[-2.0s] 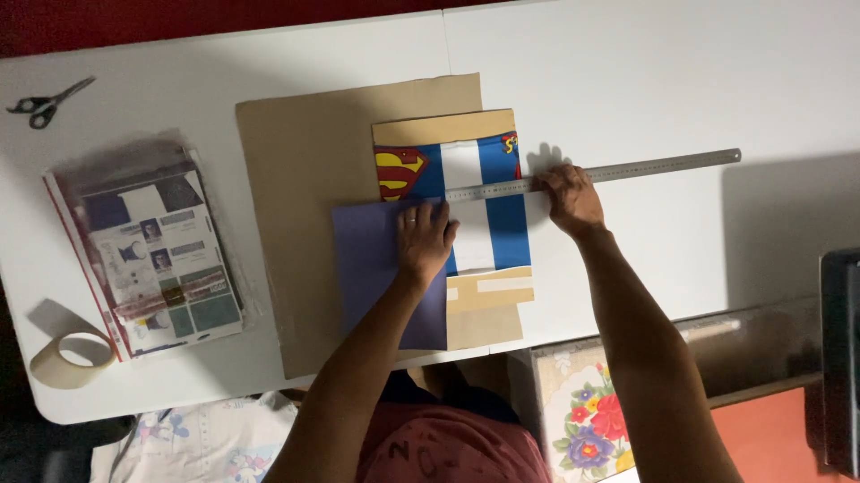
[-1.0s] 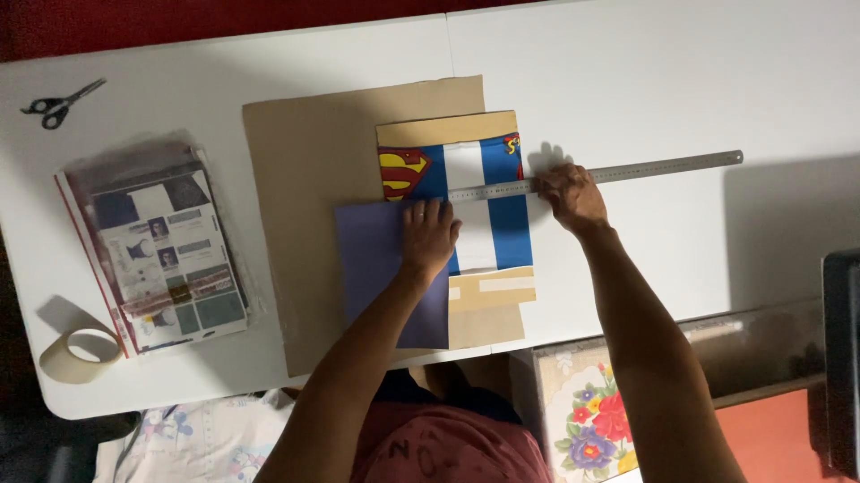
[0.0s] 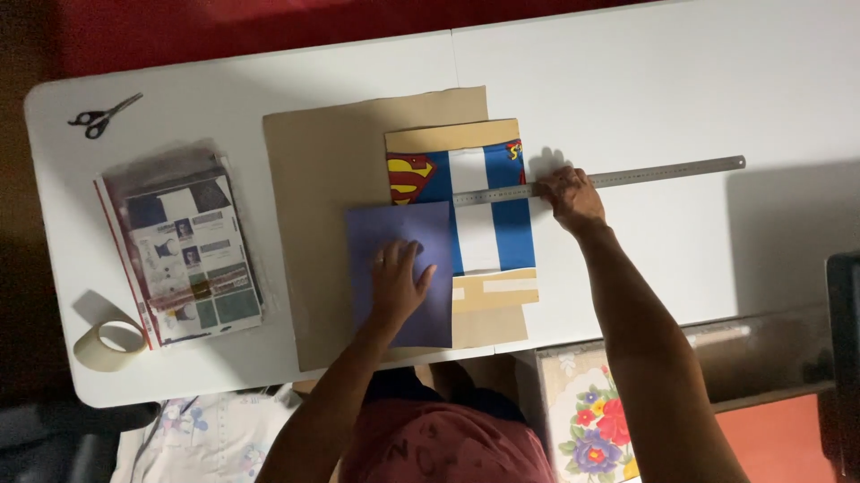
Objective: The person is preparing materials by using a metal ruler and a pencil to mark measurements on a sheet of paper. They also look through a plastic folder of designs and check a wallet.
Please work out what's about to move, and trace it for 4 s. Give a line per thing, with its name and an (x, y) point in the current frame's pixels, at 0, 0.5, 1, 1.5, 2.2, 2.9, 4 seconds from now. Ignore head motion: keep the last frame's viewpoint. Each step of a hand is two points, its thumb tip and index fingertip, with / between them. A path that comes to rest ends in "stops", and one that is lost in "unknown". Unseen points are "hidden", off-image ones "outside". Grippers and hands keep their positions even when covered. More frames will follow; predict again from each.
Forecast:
long metal ruler: (599, 180) (602, 184) (576, 224) (558, 299) (540, 312) (463, 228) (452, 215)
purple and white paper sheet: (400, 275) (400, 276) (399, 274) (344, 255) (355, 273) (357, 276) (366, 274)
left hand: (437, 269)/(422, 245) (393, 285)/(374, 270) (389, 286)/(343, 272) (329, 276)/(314, 270) (397, 278)/(379, 266) (343, 295)/(319, 268) (341, 320)/(337, 288)
right hand: (540, 192)/(543, 186) (547, 191)/(551, 188) (542, 236)/(543, 222) (536, 307)/(534, 293) (508, 318)/(503, 304) (397, 240)/(389, 236) (402, 224)/(398, 214)

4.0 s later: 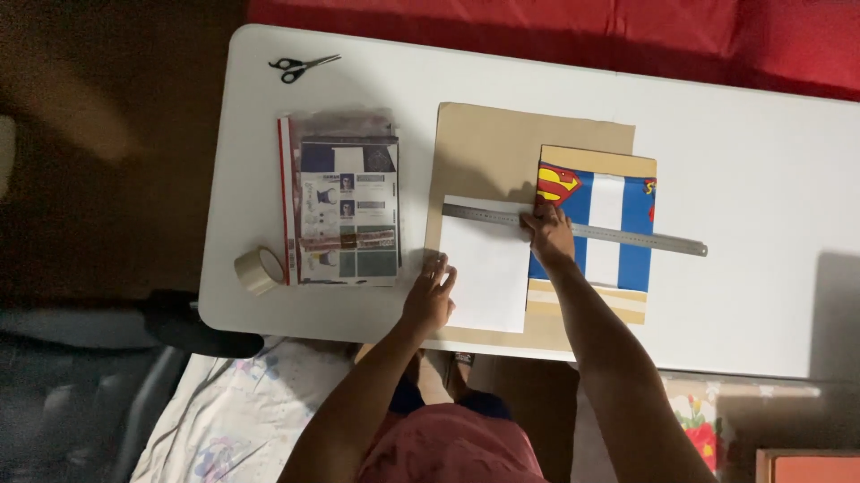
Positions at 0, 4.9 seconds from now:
long metal ruler: (574, 229) (562, 243)
left hand: (449, 301)/(454, 271) outside

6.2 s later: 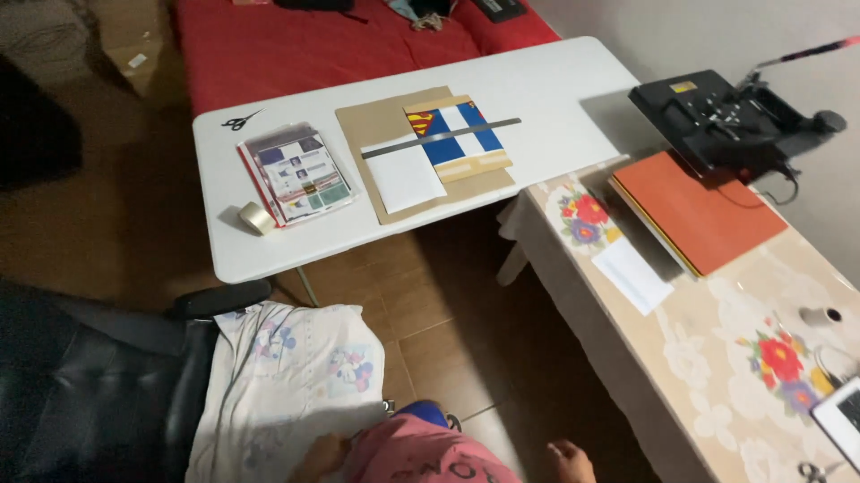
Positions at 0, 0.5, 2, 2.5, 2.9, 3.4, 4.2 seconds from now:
green pencil: (362, 380) (381, 291) (361, 190) (356, 172) (369, 195) (383, 189) (383, 190)
left hand: (355, 443)/(353, 450) (385, 295)/(377, 303) (367, 190)/(365, 211) (362, 174)/(368, 194) (372, 196)/(374, 208) (394, 202)/(377, 196) (384, 199)/(379, 201)
right hand: (549, 440)/(548, 446) (494, 255)/(494, 258) (401, 190)/(402, 170) (393, 192)/(398, 169) (458, 189)/(468, 168) (493, 204)/(509, 190) (388, 202)/(388, 171)

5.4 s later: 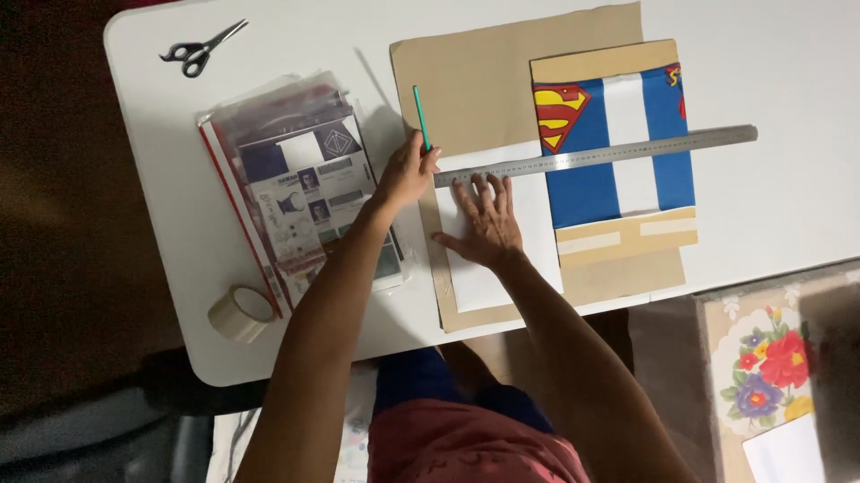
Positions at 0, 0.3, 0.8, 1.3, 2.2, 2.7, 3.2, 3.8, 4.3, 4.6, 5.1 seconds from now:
green pencil: (422, 121) (417, 121) (408, 120) (407, 119) (406, 131) (420, 123) (450, 119) (462, 127) stops
left hand: (443, 151)/(432, 154) (439, 150)/(431, 153) (430, 148)/(422, 150) (431, 148)/(423, 149) (430, 157)/(423, 159) (440, 151)/(428, 154) (474, 146)/(465, 140) (479, 153)/(473, 148) stops

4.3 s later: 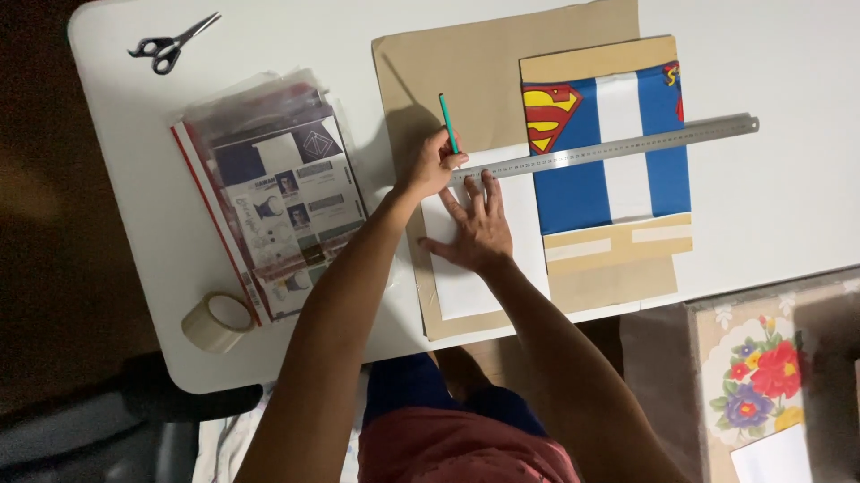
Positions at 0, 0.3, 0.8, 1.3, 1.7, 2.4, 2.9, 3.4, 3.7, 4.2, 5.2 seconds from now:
long metal ruler: (590, 154) (590, 155) (591, 154) (591, 153) (589, 154) (590, 155) (585, 156) (581, 158) (582, 155) (578, 187) outside
green pencil: (449, 127) (451, 127) (454, 126) (453, 127) (449, 124) (400, 143) (418, 195) (423, 195) (419, 186) (414, 188) (482, 251)
left hand: (469, 155)/(461, 150) (471, 155)/(462, 151) (472, 159)/(462, 154) (473, 155)/(463, 150) (471, 156)/(460, 151) (421, 163)/(414, 167) (431, 199)/(421, 187) (433, 207)/(423, 185) (427, 205)/(421, 188) (429, 212)/(422, 212) (507, 278)/(492, 286)
right hand: (422, 246)/(437, 186) (422, 245)/(437, 186) (420, 246)/(437, 186) (422, 245)/(437, 186) (422, 245)/(437, 187) (421, 246)/(436, 185) (422, 242)/(434, 185) (465, 208)/(470, 171) (502, 181)/(498, 162) (518, 191)/(514, 193) outside

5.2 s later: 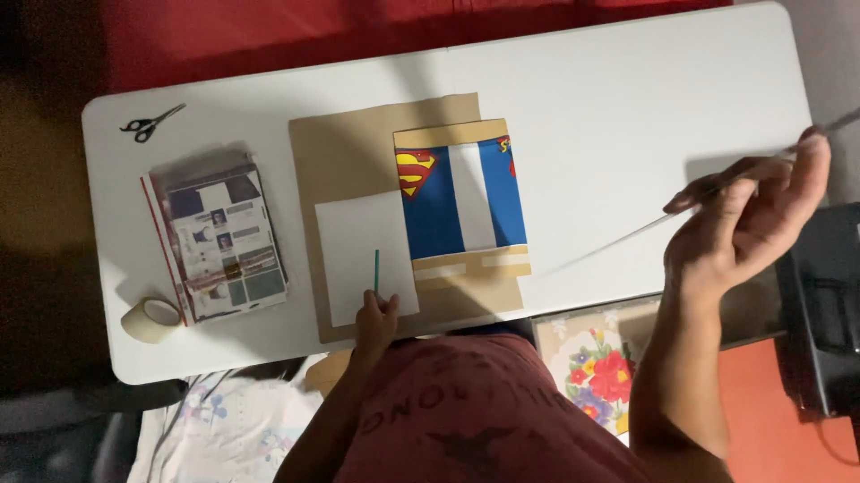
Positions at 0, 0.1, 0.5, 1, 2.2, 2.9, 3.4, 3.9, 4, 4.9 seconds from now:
long metal ruler: (732, 185) (719, 171) (562, 263) (545, 251) (586, 264) (562, 212) (569, 207) stops
cardboard with blue Superman print: (460, 203) (460, 203) (462, 204) (460, 206) (457, 233) stops
green pencil: (376, 272) (385, 275) (410, 268) (403, 272) (375, 218) (450, 229) (467, 242) (467, 251) stops
left hand: (395, 293)/(386, 301) (406, 299)/(392, 305) (422, 302)/(403, 291) (415, 298)/(396, 292) (407, 248)/(394, 238) (444, 252)/(436, 236) (452, 258)/(450, 249) (455, 263)/(453, 254) stops
right hand: (728, 183)/(790, 145) (724, 160)/(755, 132) (512, 224)/(542, 228) (511, 246)/(520, 243) (531, 254)/(544, 249) (502, 221)/(497, 212) (502, 231)/(501, 216) stops

